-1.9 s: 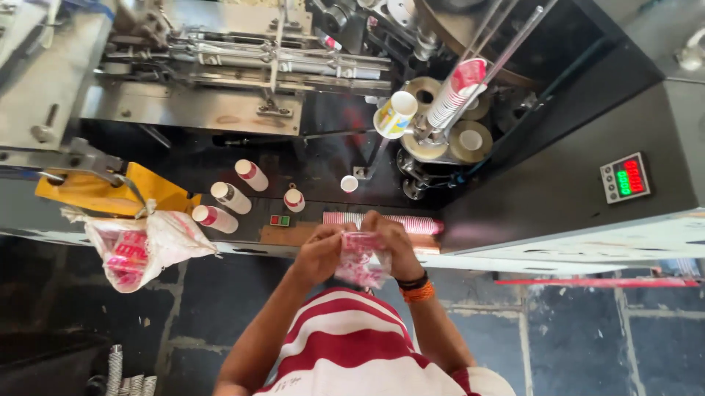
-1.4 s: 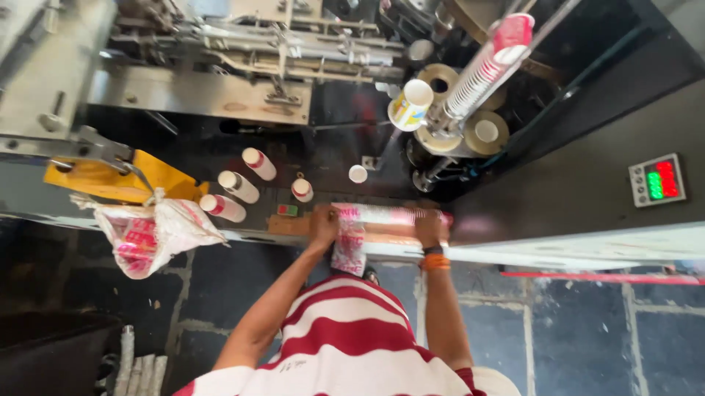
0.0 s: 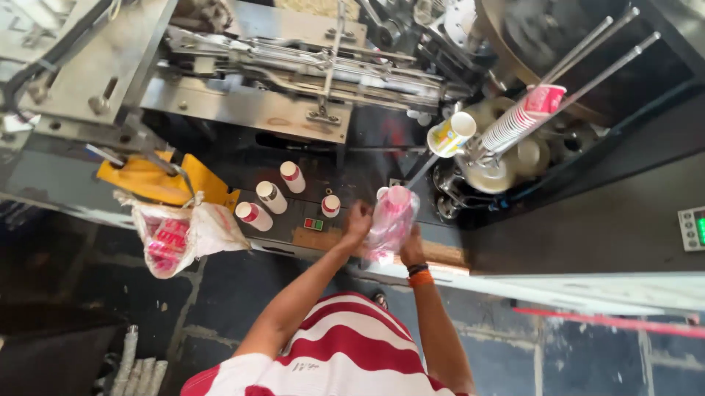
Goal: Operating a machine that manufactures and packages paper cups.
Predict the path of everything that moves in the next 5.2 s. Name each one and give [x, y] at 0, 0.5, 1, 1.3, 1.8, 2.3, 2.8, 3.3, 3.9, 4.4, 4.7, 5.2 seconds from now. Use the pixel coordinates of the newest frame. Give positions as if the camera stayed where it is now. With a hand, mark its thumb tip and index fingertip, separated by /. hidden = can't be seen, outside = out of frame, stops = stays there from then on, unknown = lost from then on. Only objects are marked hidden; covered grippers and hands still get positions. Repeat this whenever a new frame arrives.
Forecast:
clear plastic sleeve with pink print: [388, 229] [283, 288] [325, 279] [318, 240] [365, 287] [363, 279] [359, 257] [407, 270] [371, 343] hidden hidden hidden
long stack of pink paper cups: [391, 218] [282, 284] [326, 284] [321, 254] [360, 286] [346, 301] [359, 262] [363, 295] [370, 351] hidden hidden hidden
long stack of striped paper cups: [518, 123] [518, 123] [518, 123] [518, 123] [518, 123] [518, 123] [518, 123] [518, 123] [518, 123] [518, 123] [523, 115] [533, 121]
left hand: [373, 208]/[368, 209] [378, 246]/[375, 241] [328, 271]/[319, 258] [321, 260]/[321, 251] [324, 271]/[327, 252] [344, 273]/[347, 259] [357, 252]/[360, 253] [405, 258]/[410, 248] [357, 259]/[359, 257] [339, 263]/[340, 260] [345, 271]/[345, 266] [394, 264]/[391, 260]
right hand: [400, 239]/[397, 226] [379, 225]/[382, 227] [326, 265]/[322, 255] [319, 279]/[319, 252] [346, 272]/[339, 259] [369, 245]/[371, 246] [355, 269]/[358, 263] [410, 259]/[417, 259] [354, 303]/[370, 272] [506, 204]/[516, 198] [556, 84]/[589, 53] [567, 100]/[599, 59]

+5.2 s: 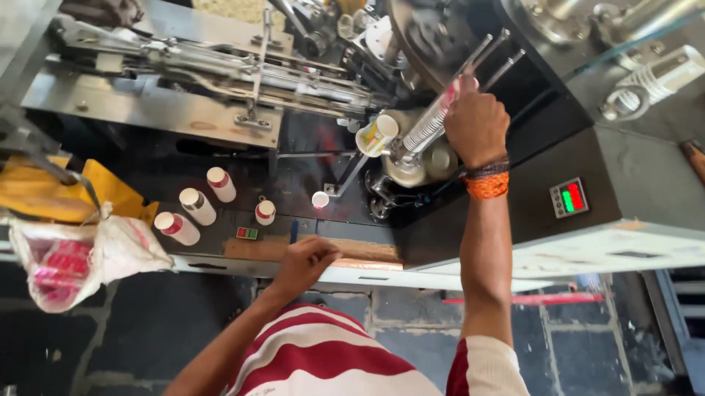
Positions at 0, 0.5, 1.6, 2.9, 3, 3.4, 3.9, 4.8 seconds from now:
long stack of striped paper cups: [436, 117] [435, 121] [341, 201] [308, 221] [309, 223] [327, 232] [353, 240] [339, 233]
short stack of red paper cups: [266, 212] [266, 212] [266, 212] [266, 212] [266, 212] [300, 229] hidden hidden
stack of red and white paper cups: [176, 228] [176, 228] [176, 228] [176, 228] [176, 228] [176, 228] [176, 228] [237, 243]
left hand: [335, 255]/[333, 252] [335, 260]/[332, 255] [312, 229]/[298, 190] [277, 250]/[266, 215] [263, 237]/[236, 207] [301, 241]/[302, 216] [316, 248]/[314, 219] [225, 261]/[220, 236]
right hand: [457, 97]/[475, 65] [456, 103]/[467, 100] [313, 227]/[320, 191] [294, 240]/[302, 219] [303, 243]/[312, 219] [349, 245]/[344, 225] [334, 248]/[330, 227] [265, 252]/[256, 231]

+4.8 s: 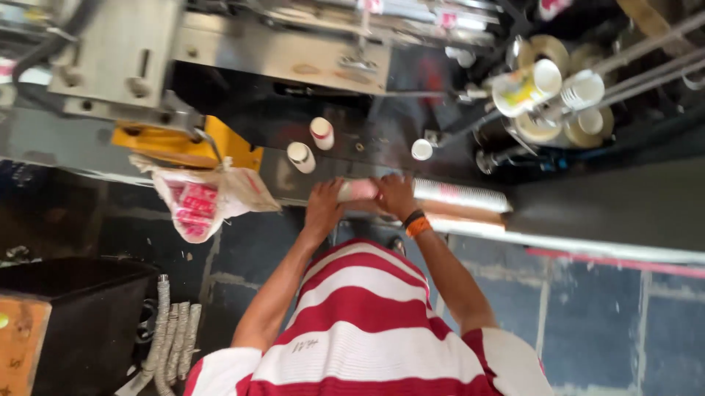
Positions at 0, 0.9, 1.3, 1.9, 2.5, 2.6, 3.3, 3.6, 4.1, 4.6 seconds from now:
clear plastic sleeve with pink print: hidden hidden hidden hidden [197, 191] [190, 194] [244, 246] [362, 211] [461, 236] [465, 263]
short stack of red paper cups: hidden hidden [346, 179] [307, 181] stops
left hand: [341, 203]/[341, 179] [389, 200]/[395, 175] [352, 188]/[341, 169] [275, 210]/[256, 199] [197, 199]/[191, 196] [197, 200]/[194, 195] [194, 175]/[207, 170] [295, 211]/[309, 208] [431, 229]/[433, 243] [461, 233]/[460, 211]
right hand: [378, 200]/[373, 177] [394, 201]/[398, 180] [396, 200]/[398, 180] [434, 198]/[436, 191] [201, 206]/[197, 196] [196, 194]/[197, 186] [248, 217]/[244, 220] [370, 218]/[383, 215] [460, 263]/[465, 259] [473, 264]/[477, 246]

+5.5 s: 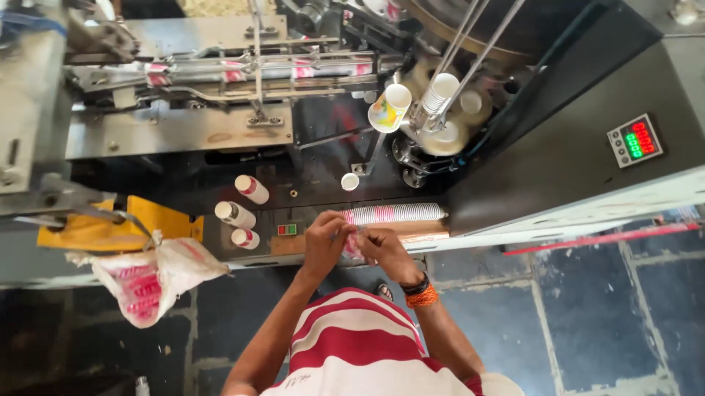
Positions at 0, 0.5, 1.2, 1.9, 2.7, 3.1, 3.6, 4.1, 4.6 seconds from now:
long stack of striped paper cups: [393, 213] [393, 213] [368, 202] [323, 211] [262, 315] [349, 294] [343, 298] [341, 315] [337, 295]
clear plastic sleeve with pink print: [352, 242] [353, 245] [336, 244] [318, 243] [260, 318] [346, 294] [355, 257] [339, 317] [336, 288]
left hand: [350, 224]/[349, 228] [346, 226]/[351, 232] [317, 219]/[320, 219] [302, 199]/[306, 200] [343, 260]/[337, 247] [342, 281]/[330, 274] [344, 268]/[344, 261] [320, 285]/[334, 290] [328, 284]/[328, 279]
right hand: [361, 236]/[357, 243] [375, 229]/[365, 232] [380, 204]/[406, 183] [332, 214]/[320, 210] [317, 248]/[321, 247] [341, 282]/[336, 270] [346, 278]/[344, 256] [327, 319]/[317, 294] [341, 279]/[339, 268]

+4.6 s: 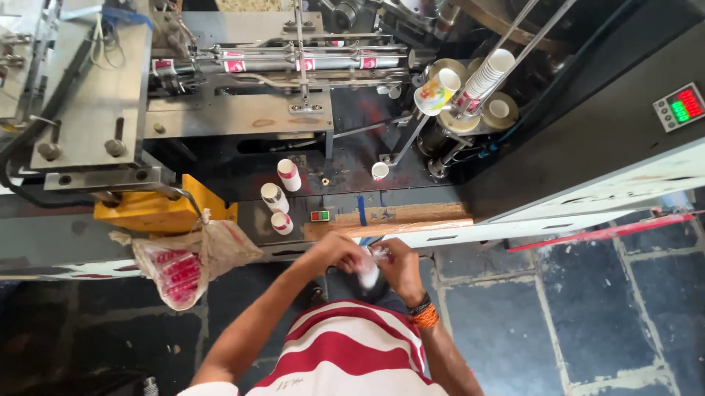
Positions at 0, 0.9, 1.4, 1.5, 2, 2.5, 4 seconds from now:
long stack of striped paper cups: [368, 273] [422, 259] [459, 249] [460, 254] hidden hidden hidden
clear plastic sleeve with pink print: [371, 264] [438, 209] [459, 249] [459, 252] hidden hidden hidden
stack of black and white paper cups: [274, 198] [274, 198] [274, 198] [274, 198] [274, 198] [274, 198] [302, 189]
stack of red and white paper cups: [289, 175] [289, 175] [289, 175] [289, 175] [289, 175] [280, 175] [330, 158]
short stack of red paper cups: [282, 223] [282, 223] [282, 223] [282, 223] [282, 223] [274, 230] [272, 206]
left hand: [362, 261]/[360, 257] [430, 208]/[431, 196] [449, 210]/[448, 204] [435, 211]/[433, 209] [313, 238]/[300, 236] [283, 231]/[264, 221] [284, 217]/[277, 197]
right hand: [376, 255]/[375, 244] [430, 204]/[433, 198] [451, 218]/[447, 209] [439, 234]/[434, 216] [440, 278]/[445, 273] [281, 192]/[279, 167] [329, 151]/[336, 137]

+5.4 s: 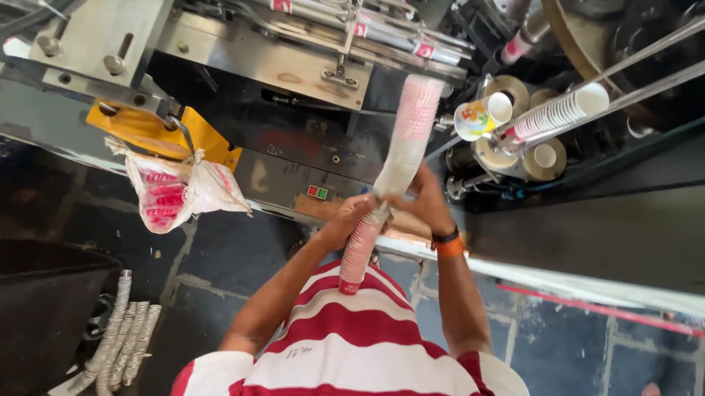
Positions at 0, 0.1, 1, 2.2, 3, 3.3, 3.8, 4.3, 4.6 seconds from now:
stack of black and white paper cups: [394, 178] [410, 148] [388, 194] [364, 200] [347, 202] [365, 172] [409, 211] [419, 217] [415, 211]
stack of red and white paper cups: [358, 253] [355, 245] [353, 255] [345, 259] [343, 268] [398, 204] [453, 225] [457, 227] [452, 222]
short stack of red paper cups: [419, 108] [442, 97] [429, 135] [419, 152] [358, 138] [332, 134] [372, 203] [371, 205] [356, 194]
left hand: [369, 198]/[387, 203] [361, 192]/[383, 197] [363, 198]/[389, 209] [346, 215]/[364, 222] [354, 132]/[362, 90] [324, 127]/[321, 128] [360, 204]/[355, 206] [365, 207]/[367, 201] [350, 191]/[349, 186]
right hand: [386, 196]/[394, 160] [391, 174]/[404, 145] [389, 211]/[390, 147] [394, 158]/[413, 145] [336, 262]/[328, 236] [394, 224]/[400, 197] [432, 227]/[435, 206] [375, 218]/[378, 196] [362, 209]/[365, 190]

